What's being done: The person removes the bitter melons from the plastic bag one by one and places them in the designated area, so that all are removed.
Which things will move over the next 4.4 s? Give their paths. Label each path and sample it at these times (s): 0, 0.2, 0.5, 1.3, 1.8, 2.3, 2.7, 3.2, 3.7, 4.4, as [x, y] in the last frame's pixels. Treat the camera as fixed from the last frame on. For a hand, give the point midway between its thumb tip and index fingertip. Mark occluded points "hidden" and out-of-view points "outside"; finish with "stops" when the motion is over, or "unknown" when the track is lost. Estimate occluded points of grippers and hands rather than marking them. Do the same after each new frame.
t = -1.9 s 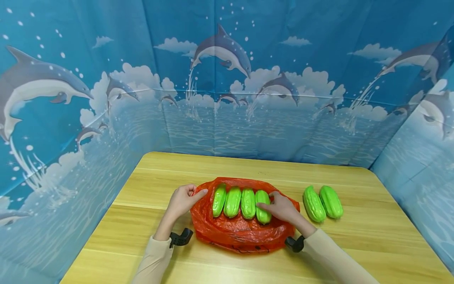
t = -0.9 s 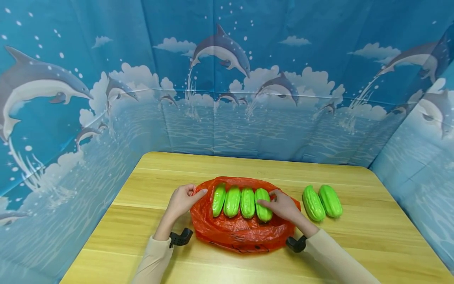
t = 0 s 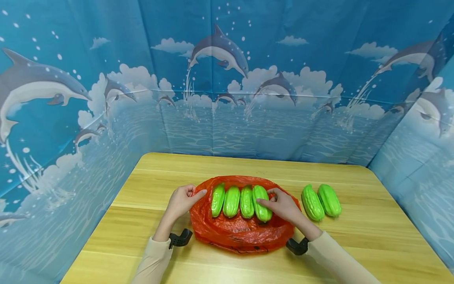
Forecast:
green bitter melon: [262, 204] [262, 203] [261, 202] [266, 199] [276, 191] [291, 185] [300, 183] [314, 181] [329, 181] [343, 186]
right hand: [269, 196] [268, 196] [268, 197] [273, 193] [285, 185] [301, 178] [310, 177] [325, 176] [341, 176] [355, 180]

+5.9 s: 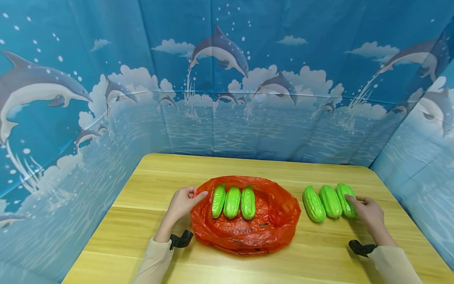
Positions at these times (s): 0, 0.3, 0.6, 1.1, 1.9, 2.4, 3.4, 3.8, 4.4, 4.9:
right hand: [360, 196] [360, 197] [359, 198] [360, 200] [363, 195] [359, 183] [325, 168] [311, 166] [290, 166] [274, 173]

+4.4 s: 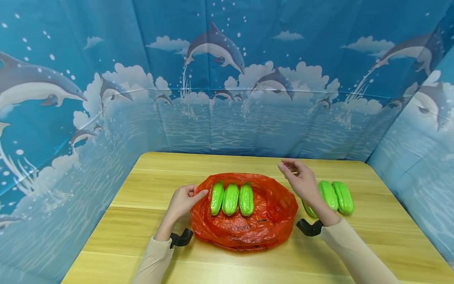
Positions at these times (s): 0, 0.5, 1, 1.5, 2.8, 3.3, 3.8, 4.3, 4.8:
right hand: [288, 163] [271, 169] [261, 179] [258, 183] [253, 195] stops

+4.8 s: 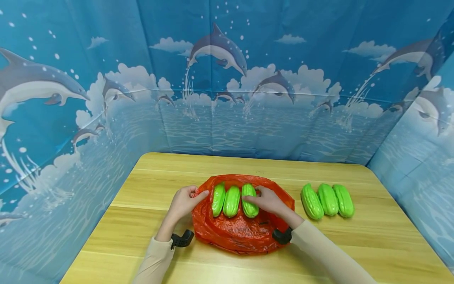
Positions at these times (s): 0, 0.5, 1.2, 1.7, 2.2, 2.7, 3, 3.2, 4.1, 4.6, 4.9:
green bitter melon: [250, 200] [250, 200] [255, 195] [262, 193] [274, 191] [285, 192] [293, 194] [299, 195] [316, 207] [319, 220] [323, 226]
right hand: [255, 194] [255, 193] [260, 190] [267, 187] [280, 184] [294, 185] [302, 186] [308, 187] [326, 201] [328, 214] [330, 218]

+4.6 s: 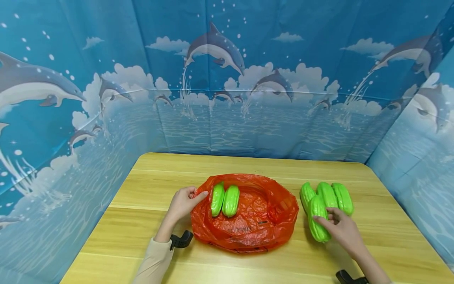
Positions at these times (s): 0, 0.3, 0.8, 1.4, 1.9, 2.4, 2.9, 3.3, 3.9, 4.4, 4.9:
green bitter melon: [319, 219] [322, 225] [326, 230] [326, 234] [327, 234] [328, 235] [328, 235] [327, 235] [323, 234] stops
right hand: [327, 212] [330, 217] [332, 223] [335, 229] [335, 230] [336, 230] [336, 231] [337, 230] [340, 223] [335, 211] [321, 197]

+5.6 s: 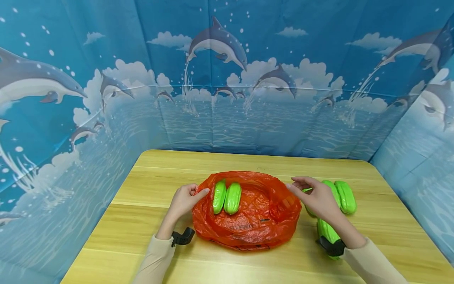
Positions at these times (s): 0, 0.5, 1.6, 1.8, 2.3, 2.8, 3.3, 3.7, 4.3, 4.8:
right hand: [296, 183] [278, 182] [248, 188] [247, 189] [245, 190] [242, 191] stops

